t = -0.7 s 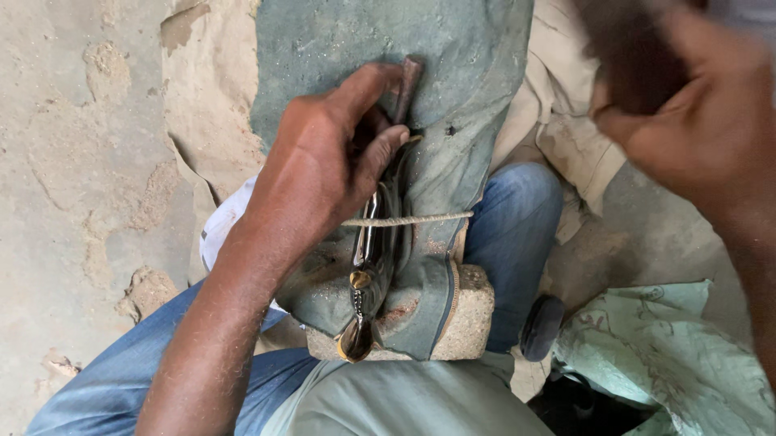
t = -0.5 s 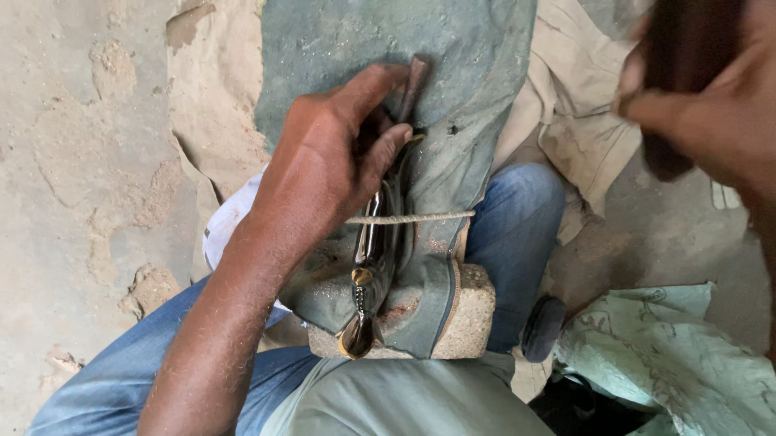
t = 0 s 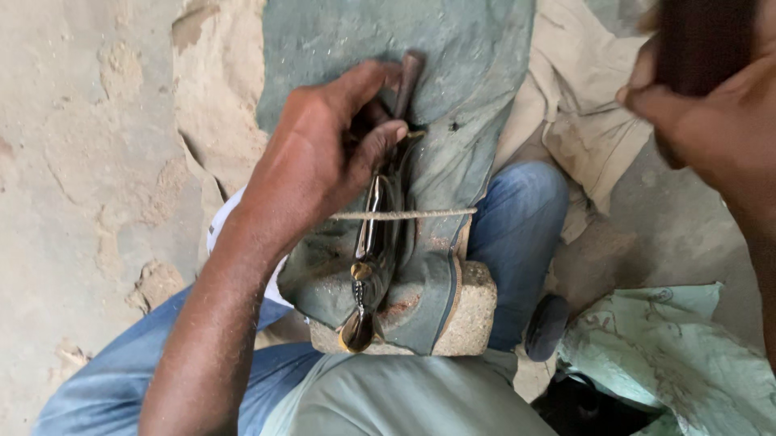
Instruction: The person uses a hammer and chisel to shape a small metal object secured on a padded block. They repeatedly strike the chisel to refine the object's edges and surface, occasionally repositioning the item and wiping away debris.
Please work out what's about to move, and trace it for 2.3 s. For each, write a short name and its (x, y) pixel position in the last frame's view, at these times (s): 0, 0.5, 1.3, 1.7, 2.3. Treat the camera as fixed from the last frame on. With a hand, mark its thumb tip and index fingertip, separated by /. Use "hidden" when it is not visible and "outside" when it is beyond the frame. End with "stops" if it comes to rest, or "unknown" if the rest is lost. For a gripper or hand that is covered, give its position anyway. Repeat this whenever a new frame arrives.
metal chisel: (406, 87) (404, 86) (359, 97) (368, 97) (373, 107)
dark wooden mallet: (703, 55) (705, 55) outside hidden hidden
left hand: (404, 132)/(401, 80) (403, 131)/(395, 95) (380, 143)/(354, 105) (384, 141)/(363, 82) (392, 154)/(368, 94)
right hand: (607, 75)/(629, 49) (621, 73)/(649, 44) (726, 115)/outside unknown

